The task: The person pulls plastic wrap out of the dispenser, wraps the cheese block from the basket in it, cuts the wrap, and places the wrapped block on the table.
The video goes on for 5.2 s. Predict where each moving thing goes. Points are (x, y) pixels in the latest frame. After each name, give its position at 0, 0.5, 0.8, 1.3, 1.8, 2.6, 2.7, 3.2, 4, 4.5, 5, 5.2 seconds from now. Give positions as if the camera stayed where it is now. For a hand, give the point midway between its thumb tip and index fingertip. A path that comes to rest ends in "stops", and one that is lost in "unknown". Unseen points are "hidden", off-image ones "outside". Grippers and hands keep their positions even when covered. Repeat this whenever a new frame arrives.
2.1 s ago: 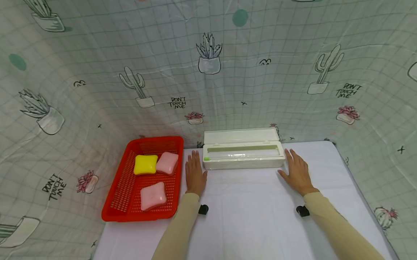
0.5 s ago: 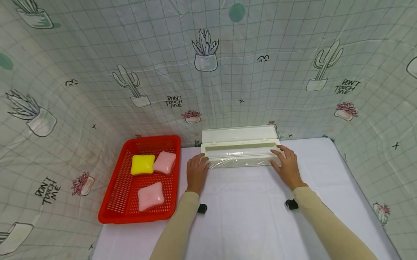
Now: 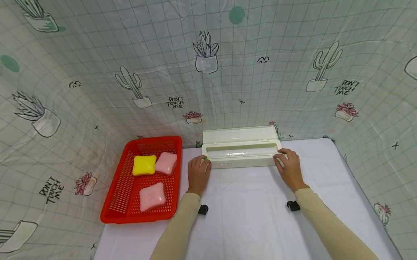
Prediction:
clear plastic wrap sheet: (242, 158) (242, 156) (242, 155) (242, 151) (243, 149) (243, 146) (243, 145) (242, 141) (242, 136) (242, 133) (242, 129) (242, 127)
left hand: (213, 162) (213, 159) (212, 157) (210, 151) (209, 146) (207, 140) (207, 139) (205, 132) (202, 121) (199, 115) (197, 106) (196, 102)
right hand: (275, 158) (277, 158) (277, 156) (278, 149) (280, 144) (282, 136) (282, 134) (283, 127) (285, 115) (287, 106) (289, 96) (289, 93)

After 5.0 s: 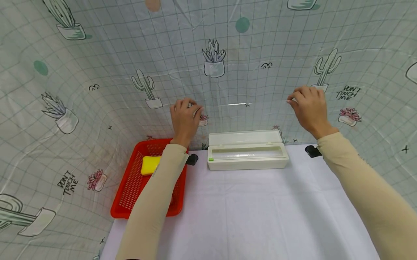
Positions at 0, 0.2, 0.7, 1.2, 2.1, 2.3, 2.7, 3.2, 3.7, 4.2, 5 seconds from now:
clear plastic wrap sheet: (246, 129) (246, 127) (246, 123) (247, 120) (248, 130) (249, 146) (251, 175) (250, 196) (250, 200) stops
left hand: (204, 107) (203, 103) (202, 95) (201, 89) (198, 120) (202, 148) (206, 193) (210, 229) (214, 244) (213, 247) (213, 250)
right hand: (291, 99) (291, 96) (292, 88) (294, 81) (304, 108) (310, 141) (303, 193) (293, 231) (295, 244) (295, 249) (295, 248)

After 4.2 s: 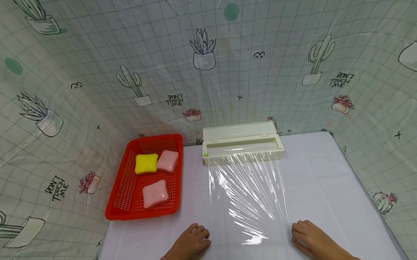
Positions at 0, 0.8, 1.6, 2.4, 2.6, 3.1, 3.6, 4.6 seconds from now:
left hand: (212, 244) (212, 247) (208, 249) (185, 199) (174, 191) (163, 190) stops

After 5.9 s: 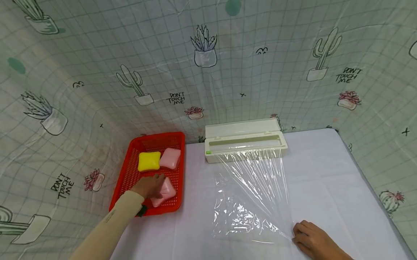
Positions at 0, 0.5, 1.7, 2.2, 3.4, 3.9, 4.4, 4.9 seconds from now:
pink cheese block: (163, 192) (164, 192) (167, 176) (181, 170) (247, 204) (253, 212) stops
left hand: (166, 188) (171, 186) (168, 174) (182, 170) (247, 197) (255, 206) (259, 209) (255, 208)

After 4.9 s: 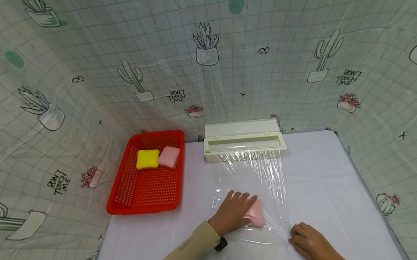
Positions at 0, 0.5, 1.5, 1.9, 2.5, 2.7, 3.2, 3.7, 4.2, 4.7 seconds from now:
clear plastic wrap sheet: (250, 196) (249, 195) (248, 189) (248, 189) (248, 190) (248, 190) (248, 188) (248, 183) (247, 179) (248, 175)
pink cheese block: (250, 213) (248, 211) (248, 211) (248, 211) (248, 210) (248, 210) (248, 208) (248, 203) (244, 191) (244, 185)
left hand: (253, 208) (222, 236) (218, 217) (218, 215) (241, 220) (243, 218) (243, 215) (243, 207) (241, 188) (241, 180)
right hand: (290, 242) (290, 241) (289, 219) (286, 216) (265, 219) (258, 217) (257, 212) (257, 201) (251, 194) (249, 182)

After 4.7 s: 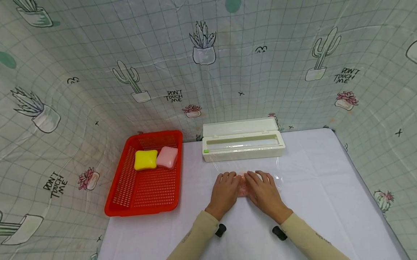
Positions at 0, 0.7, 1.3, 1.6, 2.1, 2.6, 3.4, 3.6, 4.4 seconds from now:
pink cheese block: (242, 184) (241, 178) (241, 174) (241, 172) (239, 172) (238, 173) (241, 170) stops
left hand: (240, 180) (239, 179) (238, 175) (238, 175) (237, 171) (211, 152) (211, 150) stops
right hand: (248, 181) (247, 179) (246, 174) (245, 173) (245, 172) (241, 171) (231, 164) (227, 162) (210, 152)

